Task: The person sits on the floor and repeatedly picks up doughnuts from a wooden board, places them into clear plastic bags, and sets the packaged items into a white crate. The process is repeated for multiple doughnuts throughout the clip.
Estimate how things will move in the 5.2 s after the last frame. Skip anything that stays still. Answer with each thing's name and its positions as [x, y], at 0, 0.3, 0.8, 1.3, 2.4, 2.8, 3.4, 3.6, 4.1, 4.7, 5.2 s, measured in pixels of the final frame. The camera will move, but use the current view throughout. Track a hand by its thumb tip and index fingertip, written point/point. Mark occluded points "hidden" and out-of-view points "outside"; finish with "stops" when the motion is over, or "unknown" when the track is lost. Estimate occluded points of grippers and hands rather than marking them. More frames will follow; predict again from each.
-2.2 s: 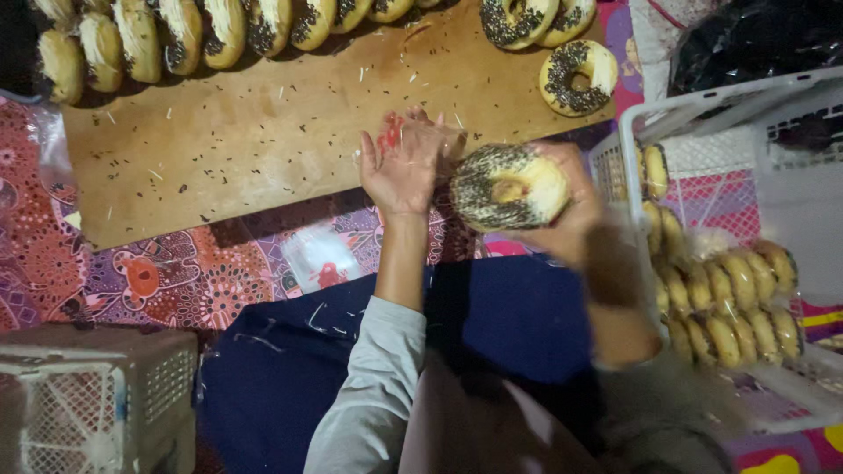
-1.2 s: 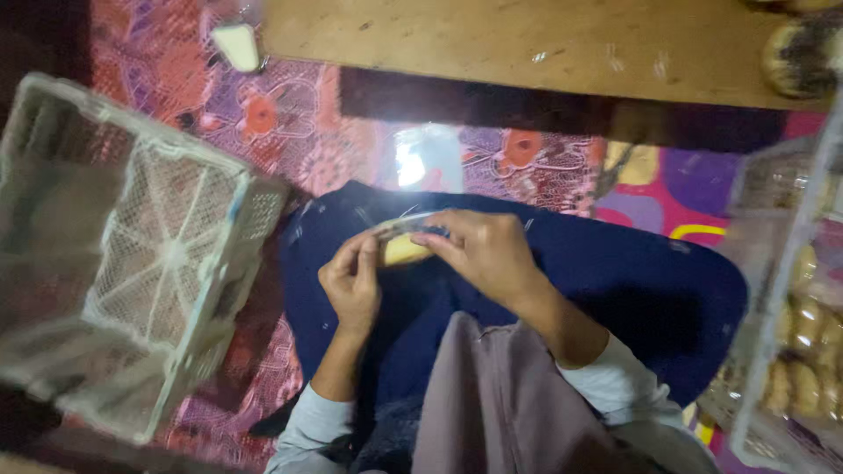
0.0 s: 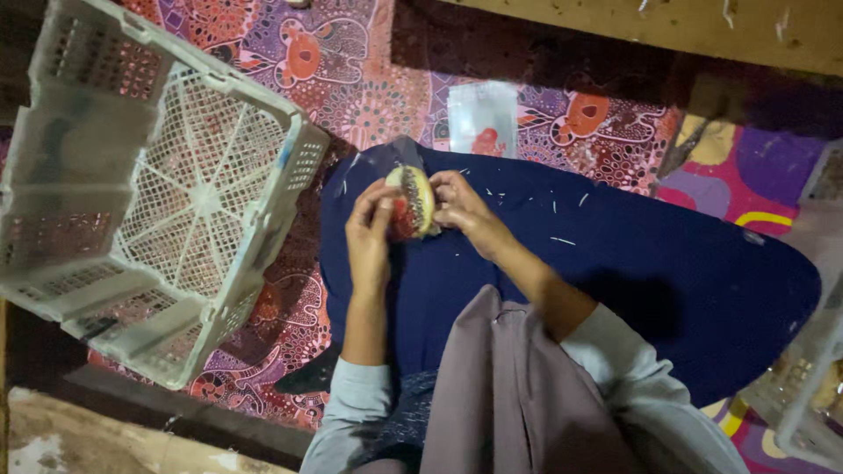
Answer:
doughnut with chocolate sprinkles and cheese: [410, 201] [421, 229] [399, 198] [558, 142] [586, 142] stops
doughnut with chocolate sprinkles and cheese: outside outside outside outside outside outside outside outside [425, 213] [406, 206] [405, 203]
clear plastic bag with red logo: [408, 195] [419, 222] [399, 198] [558, 142] [584, 143] stops
clear plastic bag with red logo: hidden hidden [485, 111] [499, 109] outside outside outside outside [427, 197] [405, 192] [406, 200]
left hand: [390, 201]/[393, 188] [387, 202]/[390, 191] [369, 217]/[374, 235] [494, 113]/[486, 90] outside outside outside [690, 135]/[677, 28] [393, 192]/[401, 185] [386, 206]/[380, 188] [372, 212]/[378, 218]
right hand: [439, 210]/[431, 183] [435, 202]/[418, 187] [439, 188]/[449, 199] [580, 120]/[587, 110] [754, 43]/[754, 22] unknown

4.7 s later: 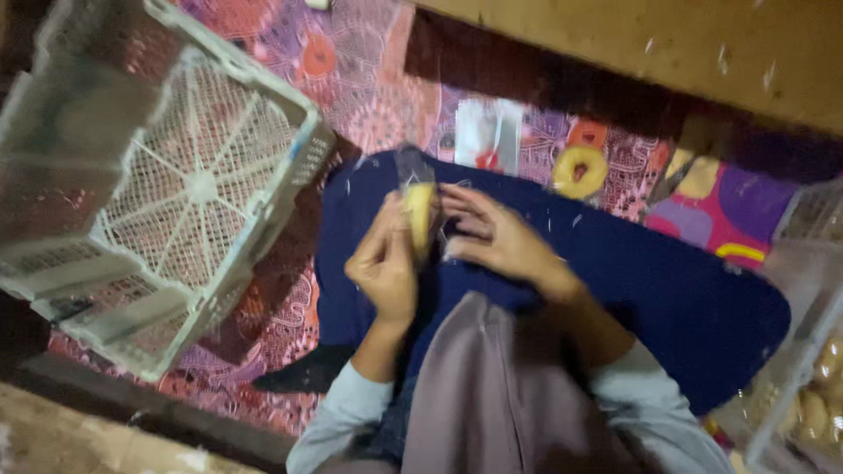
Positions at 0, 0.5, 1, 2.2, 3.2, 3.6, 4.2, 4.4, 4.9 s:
doughnut with chocolate sprinkles and cheese: [419, 217] [413, 216] [487, 193] [590, 164] stops
doughnut with chocolate sprinkles and cheese: outside outside outside outside [803, 118] [714, 102] [416, 228] [409, 236] [419, 222]
clear plastic bag with red logo: [418, 204] [413, 213] [487, 192] [589, 165] stops
clear plastic bag with red logo: hidden [495, 132] [495, 132] [659, 128] [729, 104] [663, 103] [420, 213] [425, 206] [419, 219]
left hand: [394, 217]/[389, 199] [376, 222]/[382, 229] [455, 201]/[451, 202] [663, 123]/[676, 84] [694, 36]/[748, 18] [676, 212]/[675, 136] [384, 216]/[390, 209] [393, 217]/[397, 208] [367, 192]/[368, 179]
right hand: [456, 208]/[452, 176] [442, 195]/[436, 200] [503, 175]/[512, 160] [645, 136]/[654, 106] [746, 164]/outside [673, 153]/[708, 91] [417, 236]/[409, 218] [413, 213]/[394, 185] [449, 221]/[436, 203]

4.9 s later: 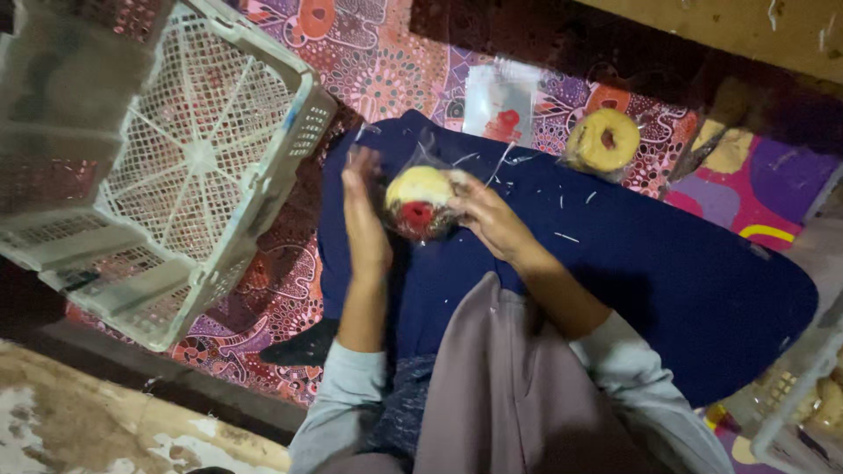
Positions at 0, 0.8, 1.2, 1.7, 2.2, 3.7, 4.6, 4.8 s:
doughnut with chocolate sprinkles and cheese: [589, 147] hidden hidden outside hidden hidden outside outside
doughnut with chocolate sprinkles and cheese: [607, 138] [607, 138] [775, 195] outside hidden hidden outside outside
doughnut with chocolate sprinkles and cheese: [421, 203] [461, 169] [624, 119] outside hidden hidden outside outside
doughnut with chocolate sprinkles and cheese: hidden hidden hidden hidden hidden outside [752, 47] [755, 13]
clear plastic bag with red logo: [584, 151] hidden hidden outside hidden hidden outside outside
clear plastic bag with red logo: [606, 140] [606, 140] [773, 196] outside hidden hidden outside outside
clear plastic bag with red logo: [421, 198] [453, 167] [607, 120] outside hidden hidden outside outside
clear plastic bag with red logo: hidden [474, 95] [474, 95] [474, 95] [478, 101] [696, 17] [698, 25] [712, 11]
left hand: [364, 174]/[365, 159] [437, 190]/[434, 197] [595, 102]/[580, 94] [640, 132]/[634, 122] [497, 82]/[498, 66] outside [680, 9]/outside [724, 114]/[693, 42]
right hand: [454, 201]/[440, 180] [496, 156]/[504, 141] [621, 111]/[630, 105] outside [841, 218]/outside outside [727, 88]/outside [696, 72]/outside

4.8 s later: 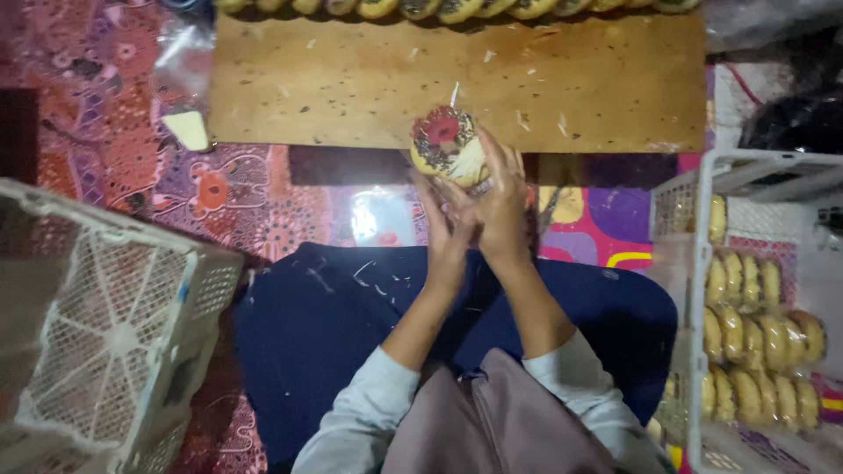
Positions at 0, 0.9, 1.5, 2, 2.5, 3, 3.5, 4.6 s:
doughnut with chocolate sprinkles and cheese: [450, 147] [362, 261] [312, 326] [299, 337] [282, 315] [446, 213] [452, 203] [452, 203]
doughnut with chocolate sprinkles and cheese: [233, 5] hidden hidden hidden hidden hidden hidden [207, 8]
clear plastic bag with red logo: [449, 144] [374, 251] [328, 317] [308, 329] [290, 309] [447, 213] [452, 203] [452, 203]
clear plastic bag with red logo: hidden hidden hidden [345, 230] [345, 230] [371, 215] [338, 197] [154, 118]
left hand: [459, 212]/[438, 167] [275, 336]/[275, 320] [274, 334]/[275, 321] [213, 326]/[253, 301] [254, 337]/[256, 358] [377, 218]/[366, 199] [338, 201]/[313, 172] [118, 130]/[134, 109]
right hand: [442, 187]/[477, 131] [249, 334]/[221, 320] [296, 291]/[271, 265] [305, 316]/[291, 305] [303, 308]/[314, 311] [448, 200]/[457, 193] [363, 196]/[361, 187] [195, 28]/outside

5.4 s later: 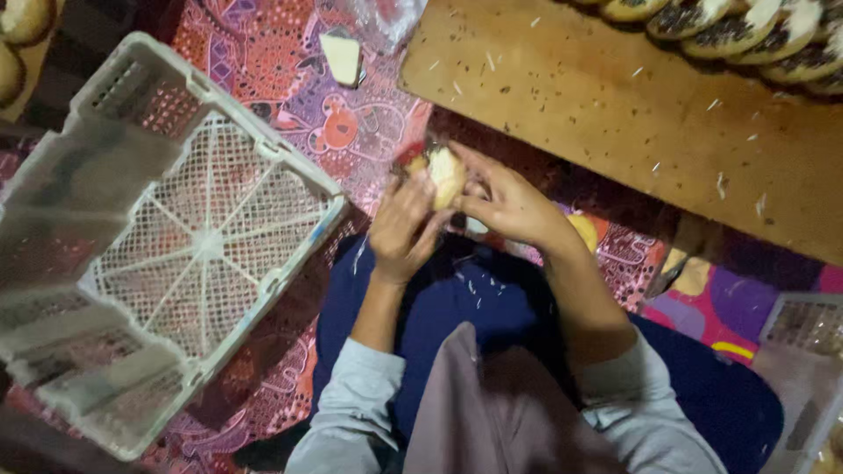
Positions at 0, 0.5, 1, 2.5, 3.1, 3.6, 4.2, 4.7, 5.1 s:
doughnut with chocolate sprinkles and cheese: [432, 174] [408, 310] [420, 315] [422, 298] [410, 309] [409, 292] [588, 245] stops
clear plastic bag with red logo: [425, 170] [404, 301] [421, 310] [427, 290] [408, 300] [410, 292] [587, 245] stops
clear plastic bag with red logo: hidden hidden hidden hidden [507, 234] [507, 234] [517, 219] [521, 199] [549, 170]
left hand: [445, 212]/[421, 176] [376, 271]/[385, 264] [387, 286]/[394, 278] [408, 304]/[414, 291] [364, 292]/[385, 284] [371, 310]/[381, 313] [506, 222]/[504, 203] [519, 215]/[509, 181] [529, 207]/[546, 189]
right hand: [451, 202]/[445, 143] [408, 294]/[405, 284] [469, 217]/[465, 196] [467, 317]/[468, 260] [431, 291]/[415, 278] [456, 288]/[448, 290] [596, 234]/[614, 222] [523, 205]/[525, 192] [538, 197]/[537, 164]

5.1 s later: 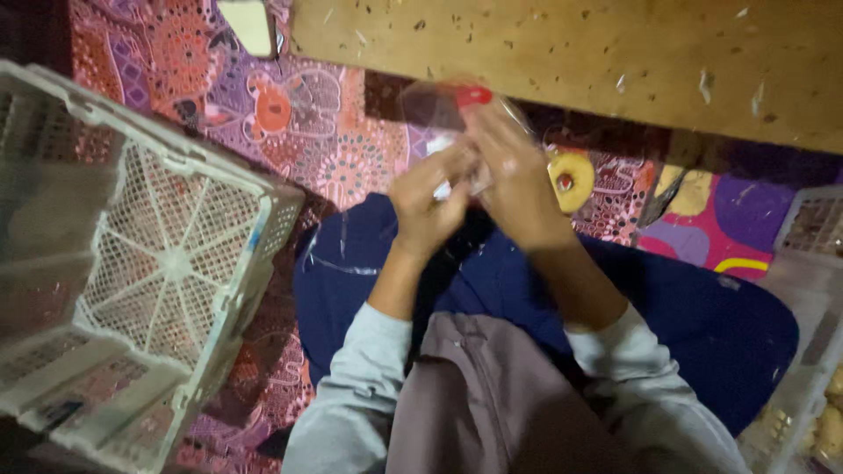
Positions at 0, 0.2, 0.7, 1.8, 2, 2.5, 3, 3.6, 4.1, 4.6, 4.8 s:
doughnut with chocolate sprinkles and cheese: [543, 188] [543, 188] [543, 188] [543, 188] [543, 188] [543, 188] [543, 188] [543, 188] [543, 188] [585, 179] [604, 175]
doughnut with chocolate sprinkles and cheese: [566, 182] [566, 182] [566, 182] [566, 182] [566, 182] [566, 182] [566, 182] [566, 182] [566, 182] [582, 186] [589, 189]
doughnut with chocolate sprinkles and cheese: hidden hidden outside [352, 281] [348, 312] [350, 309] [380, 305] [422, 229] [475, 218] [543, 182] [591, 206]
clear plastic bag with red logo: [541, 189] [541, 189] [541, 189] [541, 189] [541, 189] [541, 189] [541, 189] [541, 189] [541, 189] [587, 180] [608, 176]
clear plastic bag with red logo: [566, 182] [566, 182] [566, 182] [566, 182] [566, 182] [566, 182] [566, 182] [566, 182] [566, 182] [582, 186] [589, 189]
clear plastic bag with red logo: [464, 125] [428, 84] [295, 17] [340, 287] [334, 311] [336, 319] [368, 308] [424, 236] [482, 221] [558, 184] [616, 209]
left hand: [466, 164]/[474, 143] [399, 121]/[361, 81] [248, 27]/[244, 15] [321, 277]/[326, 271] [311, 296]/[317, 289] [328, 310]/[330, 298] [320, 286]/[339, 280] [420, 257]/[411, 264] [467, 195]/[459, 174] [536, 172]/[530, 167] [573, 199]/[579, 185]
right hand: [471, 152]/[458, 114] [430, 128]/[423, 81] outside [372, 279]/[380, 253] [350, 323]/[348, 312] [404, 257]/[397, 228] [385, 260]/[376, 261] [443, 244]/[447, 226] [490, 212]/[493, 196] [566, 161]/[569, 153] [610, 205]/[609, 165]

